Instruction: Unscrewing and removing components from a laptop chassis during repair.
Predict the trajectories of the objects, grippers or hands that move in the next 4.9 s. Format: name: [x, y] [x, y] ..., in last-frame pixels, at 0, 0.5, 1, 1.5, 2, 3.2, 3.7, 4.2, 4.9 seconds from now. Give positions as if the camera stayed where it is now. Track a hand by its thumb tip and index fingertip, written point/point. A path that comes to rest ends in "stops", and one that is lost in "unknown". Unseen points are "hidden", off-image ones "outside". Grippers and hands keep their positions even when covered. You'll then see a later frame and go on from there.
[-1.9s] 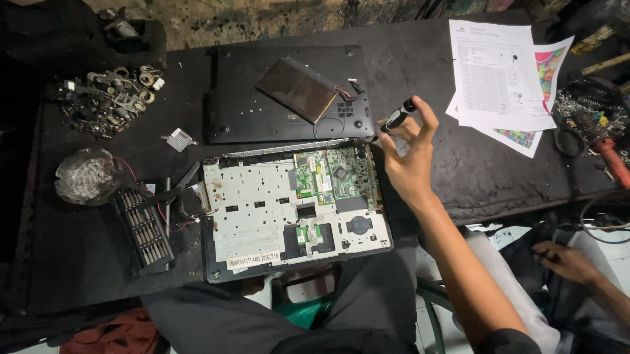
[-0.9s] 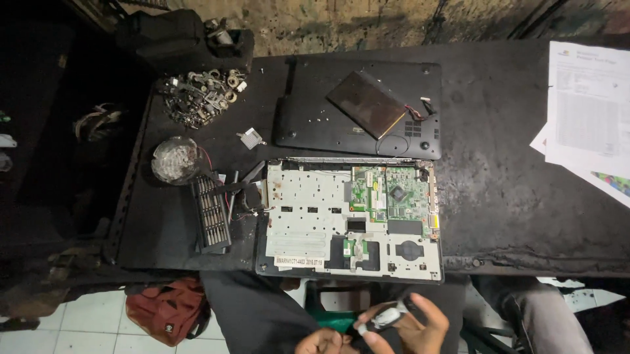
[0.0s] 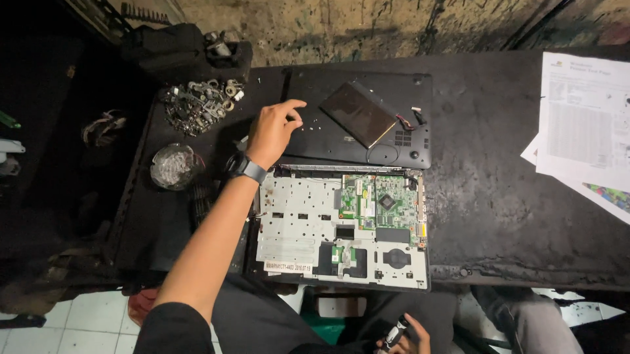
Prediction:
black and silver precision screwdriver: [395, 334] [394, 335] [418, 270] [385, 204] [368, 216] [372, 217] [373, 215] [367, 217] [375, 217]
left hand: [299, 123]/[307, 108] [293, 122]/[301, 111] [256, 323]/[264, 321] unknown
right hand: [392, 339]/[406, 318] [378, 347]/[406, 315] [392, 289]/[441, 262] [374, 212]/[399, 188] [362, 225]/[374, 208] [365, 230]/[380, 203] [362, 226]/[381, 202] [359, 227]/[371, 209] [361, 233]/[387, 208]

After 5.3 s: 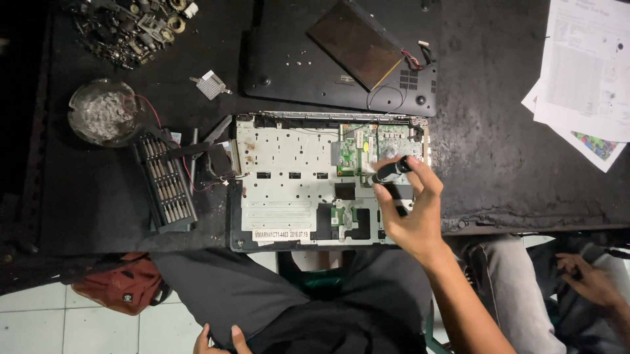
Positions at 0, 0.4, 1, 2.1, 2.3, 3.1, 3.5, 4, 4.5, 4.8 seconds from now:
black and silver precision screwdriver: [391, 171] [411, 174] [422, 288] [348, 294] [349, 294] [409, 285] [420, 135] [382, 91] [356, 98] [356, 106]
left hand: [231, 323]/[206, 328] [229, 319]/[204, 325] [335, 288]/[354, 285] [278, 56]/[279, 52] [275, 56]/[279, 57] [278, 271]/[285, 267] [235, 312]/[207, 307] [233, 308]/[207, 307] stops
right hand: [380, 186]/[409, 162] [391, 180]/[438, 170] [398, 294]/[469, 266] [363, 293]/[359, 276] [367, 289]/[363, 276] [393, 295]/[438, 264] [400, 150]/[457, 123] [369, 108]/[405, 73] [348, 115]/[366, 74] [356, 119]/[362, 80]

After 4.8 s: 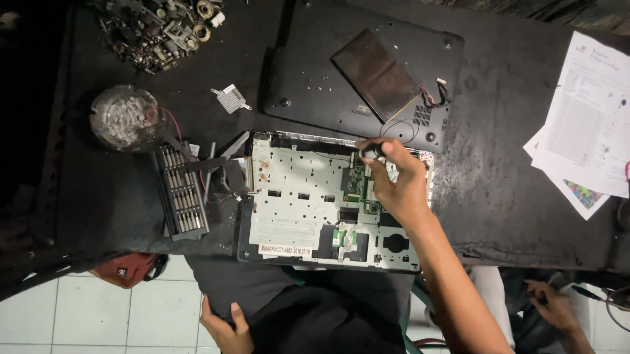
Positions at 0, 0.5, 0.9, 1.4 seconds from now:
black and silver precision screwdriver: [372, 151] [377, 145] [381, 140] [383, 143]
right hand: [369, 158]/[382, 137] [360, 157]/[397, 133] [359, 155]/[401, 129] [367, 152]/[400, 135]

